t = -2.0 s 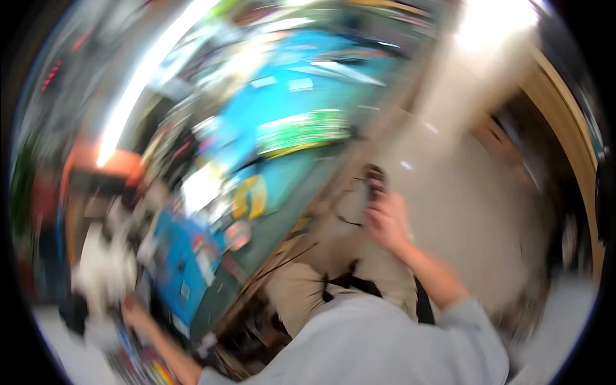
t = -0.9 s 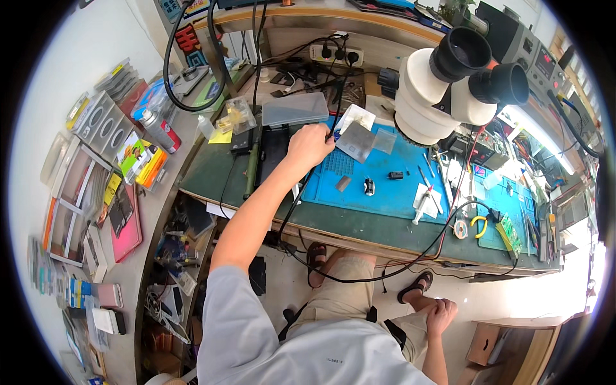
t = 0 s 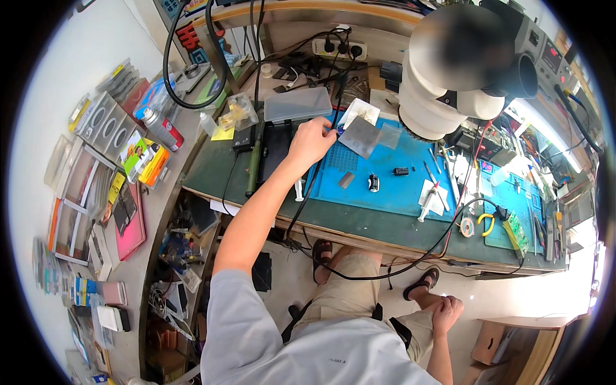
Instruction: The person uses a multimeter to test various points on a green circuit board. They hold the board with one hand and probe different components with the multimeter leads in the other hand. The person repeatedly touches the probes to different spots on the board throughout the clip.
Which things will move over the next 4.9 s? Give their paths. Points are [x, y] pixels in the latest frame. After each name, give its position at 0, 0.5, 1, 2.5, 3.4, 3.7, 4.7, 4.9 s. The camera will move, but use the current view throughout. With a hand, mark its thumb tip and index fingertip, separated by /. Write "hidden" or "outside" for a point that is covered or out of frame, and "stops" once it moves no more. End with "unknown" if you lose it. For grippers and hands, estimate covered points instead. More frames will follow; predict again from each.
red multimeter probe: hidden hidden hidden [465, 329] [521, 296] [524, 301] [522, 287] [541, 274]
black multimeter probe: hidden hidden hidden hidden [523, 301] [526, 307] [500, 279] [503, 263]
black power cord: [310, 185] [445, 208] stops
left hand: [333, 133]/[326, 126] [325, 129]/[321, 133] [232, 230]/[229, 226] [418, 303]/[421, 306] [473, 95]/[457, 104] [474, 92]/[463, 104] [503, 267]/[507, 264] [503, 252]/[510, 248]
right hand: [443, 304]/[445, 300] [444, 300]/[444, 297] [443, 302]/[444, 298] [475, 316]/[476, 310] [522, 316]/[522, 292] [528, 316]/[526, 297] [517, 288]/[524, 281] [538, 275]/[540, 267]

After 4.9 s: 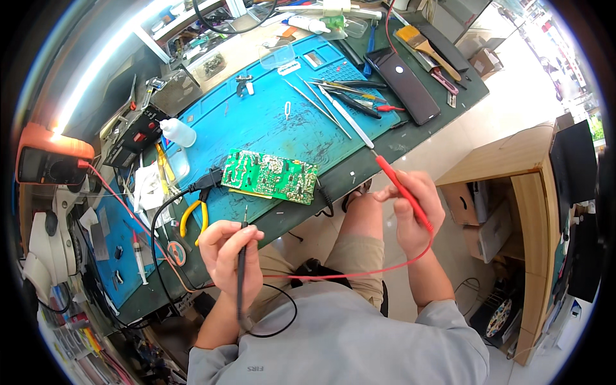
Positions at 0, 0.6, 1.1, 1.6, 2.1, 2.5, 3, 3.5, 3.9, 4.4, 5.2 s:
red multimeter probe: [401, 189] [376, 168] [375, 174] [374, 173] [375, 171] [376, 166] [375, 165] [388, 163] [381, 147] [385, 157] [381, 164]
black multimeter probe: [242, 269] [251, 222] [268, 219] [265, 219] [280, 214] [287, 206] [289, 205] [279, 253] [203, 268] [215, 262] [224, 252]
left hand: [249, 236]/[247, 229] [286, 193]/[282, 186] [297, 194]/[295, 185] [297, 193]/[295, 185] [299, 192]/[301, 181] [304, 189]/[303, 177] [303, 190]/[302, 178] [300, 213]/[302, 205] [224, 239]/[215, 233] [229, 242]/[222, 232] [239, 234]/[234, 221]
right hand: [391, 198]/[391, 176] [349, 157]/[349, 166] [344, 162]/[349, 173] [343, 161]/[348, 173] [355, 155]/[356, 171] [362, 148]/[359, 165] [362, 147]/[358, 165] [373, 145]/[364, 163] [378, 131]/[367, 134] [379, 132]/[366, 156] [365, 138]/[354, 163]

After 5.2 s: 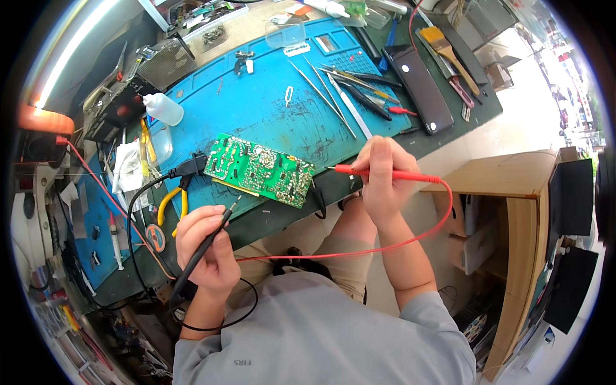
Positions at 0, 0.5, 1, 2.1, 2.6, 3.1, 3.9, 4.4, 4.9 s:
red multimeter probe: [387, 173] [390, 170] [391, 174] [378, 197] [375, 201] [375, 199] [369, 195] [368, 189] [372, 192]
black multimeter probe: [202, 251] [205, 260] [229, 255] [257, 269] [260, 268] [261, 261] [259, 263] [269, 254] [262, 260]
left hand: [220, 232]/[215, 217] [223, 238]/[217, 223] [253, 233]/[248, 222] [283, 240]/[279, 232] [285, 236]/[283, 228] [285, 233]/[279, 224] [281, 231]/[283, 225] [287, 227]/[286, 219] [286, 227]/[285, 221]
right hand: [374, 141]/[357, 167] [376, 136]/[357, 166] [372, 141]/[363, 170] [350, 176]/[353, 198] [346, 181]/[350, 199] [340, 178]/[349, 197] [341, 174]/[344, 193] [352, 165]/[348, 189] [346, 169]/[345, 191]

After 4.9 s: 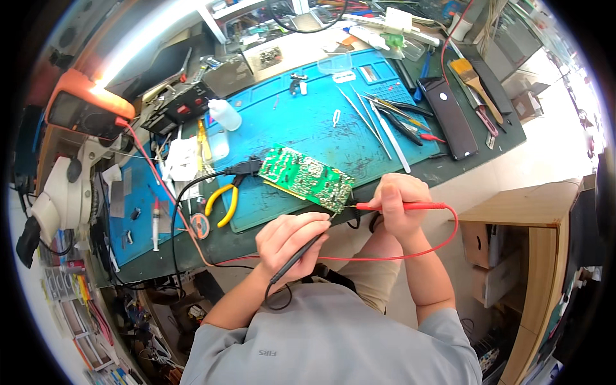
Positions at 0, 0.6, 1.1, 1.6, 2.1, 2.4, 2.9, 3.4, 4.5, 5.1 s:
red multimeter probe: [401, 206] [400, 209] [400, 209] [397, 208] [401, 205] [401, 207] [402, 208] [402, 210] [377, 191] [372, 194]
black multimeter probe: [298, 255] [298, 255] [296, 257] [297, 257] [307, 253] [301, 258] [302, 259] [302, 263] [273, 244] [277, 244]
left hand: [325, 229]/[324, 223] [323, 232]/[320, 225] [322, 232]/[320, 225] [322, 232]/[323, 225] [325, 230]/[326, 222] [327, 230]/[328, 223] [324, 233]/[326, 225] [324, 235]/[327, 228] [299, 219]/[296, 206] [300, 219]/[299, 205]
right hand: [381, 184]/[378, 204] [376, 187]/[376, 204] [377, 187]/[376, 206] [380, 188]/[378, 206] [386, 182]/[381, 204] [386, 185]/[382, 206] [384, 186]/[379, 209] [387, 187]/[381, 210] [355, 191]/[354, 184] [349, 187]/[348, 187]

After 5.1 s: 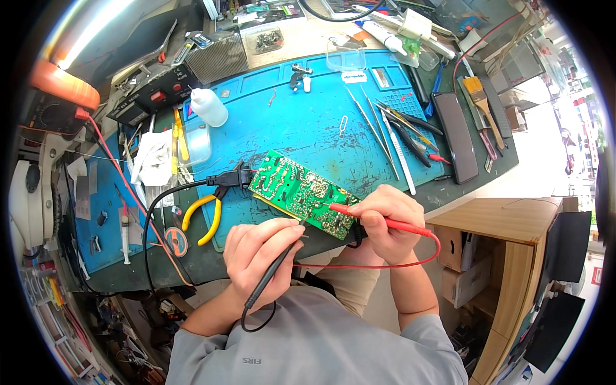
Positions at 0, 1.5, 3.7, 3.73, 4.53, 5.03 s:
red multimeter probe: [381, 220] [383, 211] [379, 218] [379, 217] [424, 190] [454, 192]
black multimeter probe: [271, 271] [282, 259] [277, 266] [277, 267] [233, 317] [257, 314]
left hand: [296, 241]/[298, 229] [301, 234]/[303, 225] [299, 237]/[300, 229] [300, 237]/[300, 229] [260, 283]/[258, 279] [263, 289]/[266, 278]
right hand: [356, 210]/[354, 210] [370, 195]/[358, 204] [367, 200]/[359, 209] [367, 200]/[359, 209] [431, 195]/[425, 172] [471, 189]/[450, 174]

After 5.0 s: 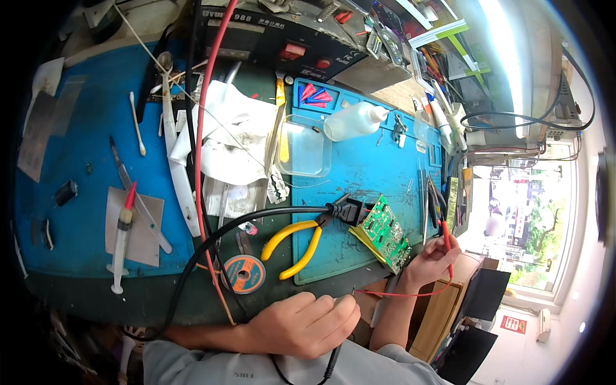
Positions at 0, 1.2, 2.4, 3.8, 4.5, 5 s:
red multimeter probe: [448, 248] [430, 199] [415, 207] [406, 200] stops
black multimeter probe: [339, 342] [331, 256] [329, 243] [328, 237] [328, 235] [332, 254]
left hand: [335, 317]/[350, 307] [361, 241]/[354, 227] [355, 232]/[351, 227] [359, 234]/[354, 224] [358, 233]/[355, 224] [362, 242]/[364, 236]
right hand: [460, 250]/[447, 236] [440, 189]/[420, 193] [416, 201]/[402, 205] [408, 191]/[395, 199] stops

